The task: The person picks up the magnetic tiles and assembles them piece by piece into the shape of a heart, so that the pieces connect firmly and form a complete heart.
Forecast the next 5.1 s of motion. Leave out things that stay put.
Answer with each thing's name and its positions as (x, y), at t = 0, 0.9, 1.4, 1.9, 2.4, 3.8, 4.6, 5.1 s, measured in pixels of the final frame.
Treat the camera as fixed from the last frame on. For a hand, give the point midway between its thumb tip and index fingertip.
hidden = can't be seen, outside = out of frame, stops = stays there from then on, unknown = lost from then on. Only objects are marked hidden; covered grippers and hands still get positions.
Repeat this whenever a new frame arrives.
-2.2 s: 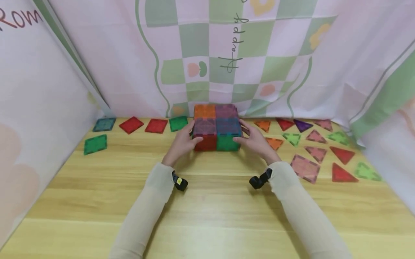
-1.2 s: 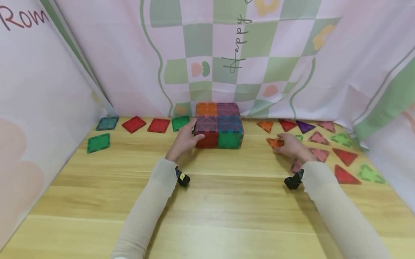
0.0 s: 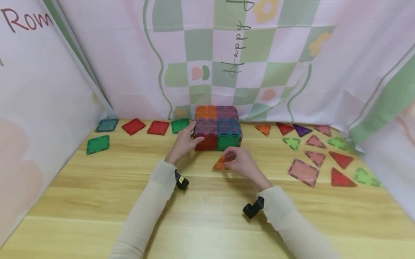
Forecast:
orange triangle tile: (221, 164) (207, 172) (210, 173) (209, 172) (210, 172) (211, 173) (212, 171) (212, 170)
light green triangle tile: (292, 142) (292, 142) (292, 142) (292, 142) (291, 141) (227, 170) (219, 168) (222, 167)
left hand: (209, 129) (215, 166) (216, 170) (217, 171) (218, 171) (218, 172) (224, 168) (222, 169)
right hand: (232, 162) (217, 172) (228, 167) (286, 137) (298, 142) (237, 167) (228, 167) (269, 145)

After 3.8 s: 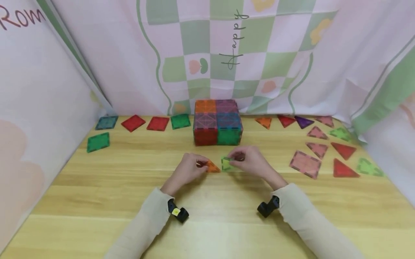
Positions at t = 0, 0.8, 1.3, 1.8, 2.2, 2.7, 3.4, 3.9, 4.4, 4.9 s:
light green triangle tile: (228, 164) (220, 162) stops
pink triangle tile: (318, 150) (318, 150) (318, 150) (318, 150) (316, 148) (321, 143) (259, 156) (235, 165) (238, 162) (235, 162)
right hand: (238, 160) (229, 160) (270, 137) (324, 144) (326, 150) (326, 143) (272, 155) (248, 165) (252, 164) (246, 163)

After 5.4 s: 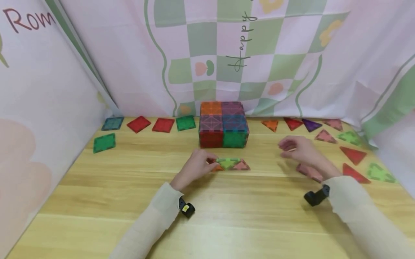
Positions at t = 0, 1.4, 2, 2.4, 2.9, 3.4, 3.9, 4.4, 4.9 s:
orange triangle tile: (217, 167) (164, 159) (122, 153) (121, 154) (122, 154) (122, 154) (123, 153) (122, 153) (120, 153)
light green triangle tile: (228, 163) (174, 153) (130, 142) stops
pink triangle tile: (241, 165) (187, 152) (142, 138) stops
red triangle tile: (354, 174) (348, 171) (352, 170) (345, 173) (315, 162) (251, 166) (233, 171) stops
left hand: (229, 164) (173, 154) (129, 145) (128, 146) (129, 146) (129, 148) (129, 146) (143, 132) (215, 154)
right hand: (288, 151) (352, 172) (351, 175) (355, 170) (324, 162) (261, 164) (244, 171) stops

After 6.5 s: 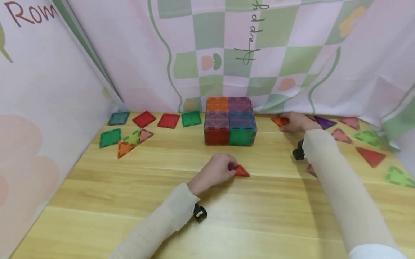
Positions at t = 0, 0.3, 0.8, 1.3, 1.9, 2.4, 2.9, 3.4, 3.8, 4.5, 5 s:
orange triangle tile: (279, 122) (283, 131) (275, 148) (255, 172) (249, 174) (255, 174) stops
red triangle tile: (371, 156) (371, 156) (371, 156) (371, 156) (371, 156) (371, 156) (371, 156) (373, 158) (376, 159) (344, 154) (299, 170)
right hand: (287, 126) (290, 128) (281, 141) (263, 166) (262, 169) (284, 160) (371, 151) (383, 158) (383, 157) (348, 150) (311, 166)

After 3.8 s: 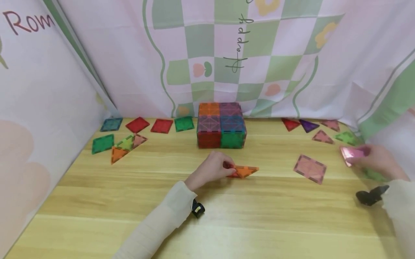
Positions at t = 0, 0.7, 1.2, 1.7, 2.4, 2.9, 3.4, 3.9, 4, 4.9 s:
red triangle tile: (234, 173) (234, 173) (234, 173) (233, 173) (233, 173) (234, 174) (208, 163) (158, 151) (155, 152) (133, 158)
orange triangle tile: (245, 171) (245, 171) (245, 172) (244, 172) (244, 172) (244, 173) (219, 159) (169, 143) (165, 145) (142, 146)
red triangle tile: (352, 155) (322, 149) (284, 165) (259, 176) (258, 176) (258, 176) (232, 160) (180, 140) (176, 142) (152, 142)
left hand: (245, 170) (245, 171) (245, 171) (244, 171) (244, 171) (244, 170) (219, 159) (170, 145) (165, 146) (142, 151)
right hand: (361, 155) (330, 149) (297, 165) (275, 177) (288, 168) (355, 156) (383, 169) (380, 168) (378, 168) (377, 163)

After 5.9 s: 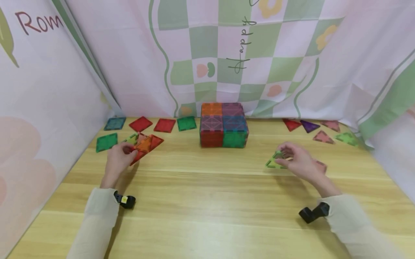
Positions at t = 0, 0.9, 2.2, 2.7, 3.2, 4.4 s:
light green triangle tile: (276, 160) (249, 170) (232, 171) stops
pink triangle tile: (323, 137) (323, 137) (323, 137) (323, 137) (320, 136) (307, 141)
left hand: (144, 150) (173, 139) (238, 172) stops
right hand: (285, 158) (259, 167) (241, 175) (285, 148) (325, 132) (320, 138)

